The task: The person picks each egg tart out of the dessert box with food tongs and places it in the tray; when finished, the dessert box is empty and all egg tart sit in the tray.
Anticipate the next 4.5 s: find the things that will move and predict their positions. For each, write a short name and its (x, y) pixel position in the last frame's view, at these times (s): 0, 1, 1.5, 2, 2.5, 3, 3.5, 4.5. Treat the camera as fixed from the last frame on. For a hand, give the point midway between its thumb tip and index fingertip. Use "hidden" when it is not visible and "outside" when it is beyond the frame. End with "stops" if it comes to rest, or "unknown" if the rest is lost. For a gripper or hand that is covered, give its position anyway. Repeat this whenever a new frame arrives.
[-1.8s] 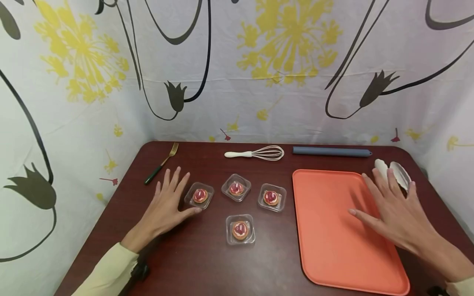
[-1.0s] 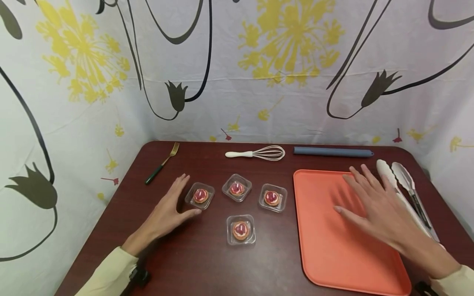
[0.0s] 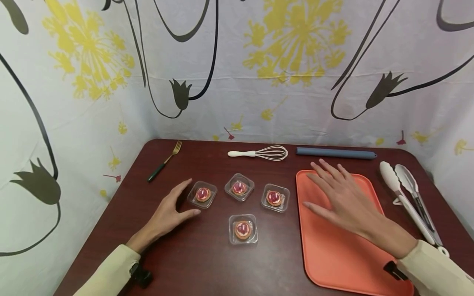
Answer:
right hand: (309, 189) (267, 188) (249, 190) (236, 195) (223, 196) (214, 197) (211, 197) (207, 196)

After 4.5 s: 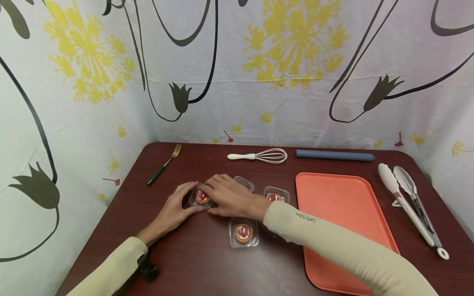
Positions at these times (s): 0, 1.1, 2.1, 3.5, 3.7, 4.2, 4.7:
clear plastic dome lid: (202, 196) (202, 196) (201, 194) (200, 163) (200, 164) (205, 166) (209, 169)
left hand: (204, 196) (204, 195) (204, 195) (193, 165) (194, 163) (199, 164) (204, 164)
right hand: (207, 199) (207, 198) (205, 194) (209, 163) (211, 162) (217, 160) (222, 161)

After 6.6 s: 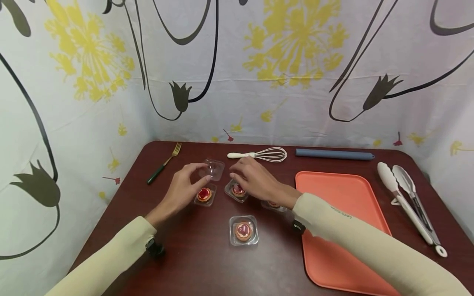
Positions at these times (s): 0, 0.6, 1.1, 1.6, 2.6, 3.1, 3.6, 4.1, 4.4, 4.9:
left hand: (213, 172) (233, 190) (235, 191) (237, 193) stops
right hand: (234, 173) (242, 191) (244, 193) stops

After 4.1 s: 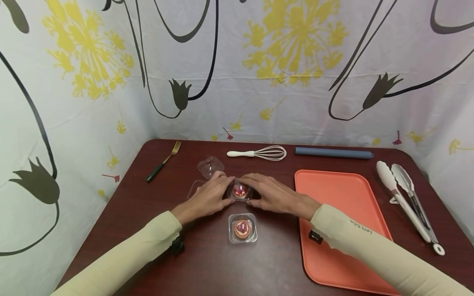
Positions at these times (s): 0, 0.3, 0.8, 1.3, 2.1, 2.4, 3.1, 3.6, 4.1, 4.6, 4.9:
clear plastic dome lid: (240, 189) (240, 188) (239, 187) (237, 182) (238, 160) (239, 153) (240, 155) (241, 155) (245, 160) (248, 167) (248, 168)
left hand: (239, 189) (239, 189) (239, 188) (238, 183) (234, 157) (235, 153) (235, 155) (235, 158) (240, 158) (243, 166) (244, 167)
right hand: (247, 191) (246, 191) (246, 190) (246, 183) (250, 163) (252, 155) (256, 147) (257, 151) (260, 157) (262, 163) (263, 165)

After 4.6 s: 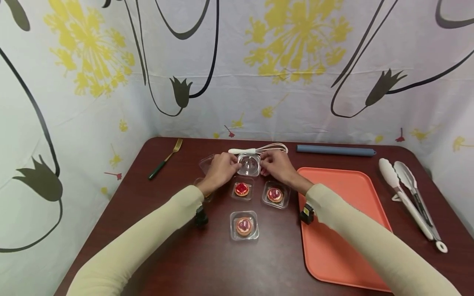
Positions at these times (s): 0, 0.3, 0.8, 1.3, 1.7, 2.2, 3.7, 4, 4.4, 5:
left hand: (244, 164) (245, 165) (244, 164) (238, 163) (249, 174) (268, 190) (278, 190) (279, 190) (279, 193) (278, 193)
right hand: (263, 161) (265, 163) (264, 163) (273, 160) (277, 167) (283, 182) (288, 200) stops

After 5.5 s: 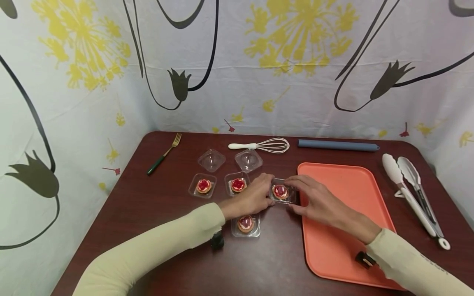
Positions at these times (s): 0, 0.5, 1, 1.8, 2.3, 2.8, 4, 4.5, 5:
clear plastic dome lid: (282, 191) (282, 191) (282, 190) (282, 190) (282, 190) (282, 190) (284, 169) (276, 168) (275, 166)
left hand: (279, 191) (279, 190) (279, 189) (281, 193) (280, 190) (281, 192) (278, 173) (268, 165) (270, 160)
right hand: (292, 195) (292, 195) (292, 195) (292, 193) (291, 194) (292, 192) (297, 168) (289, 164) (289, 157)

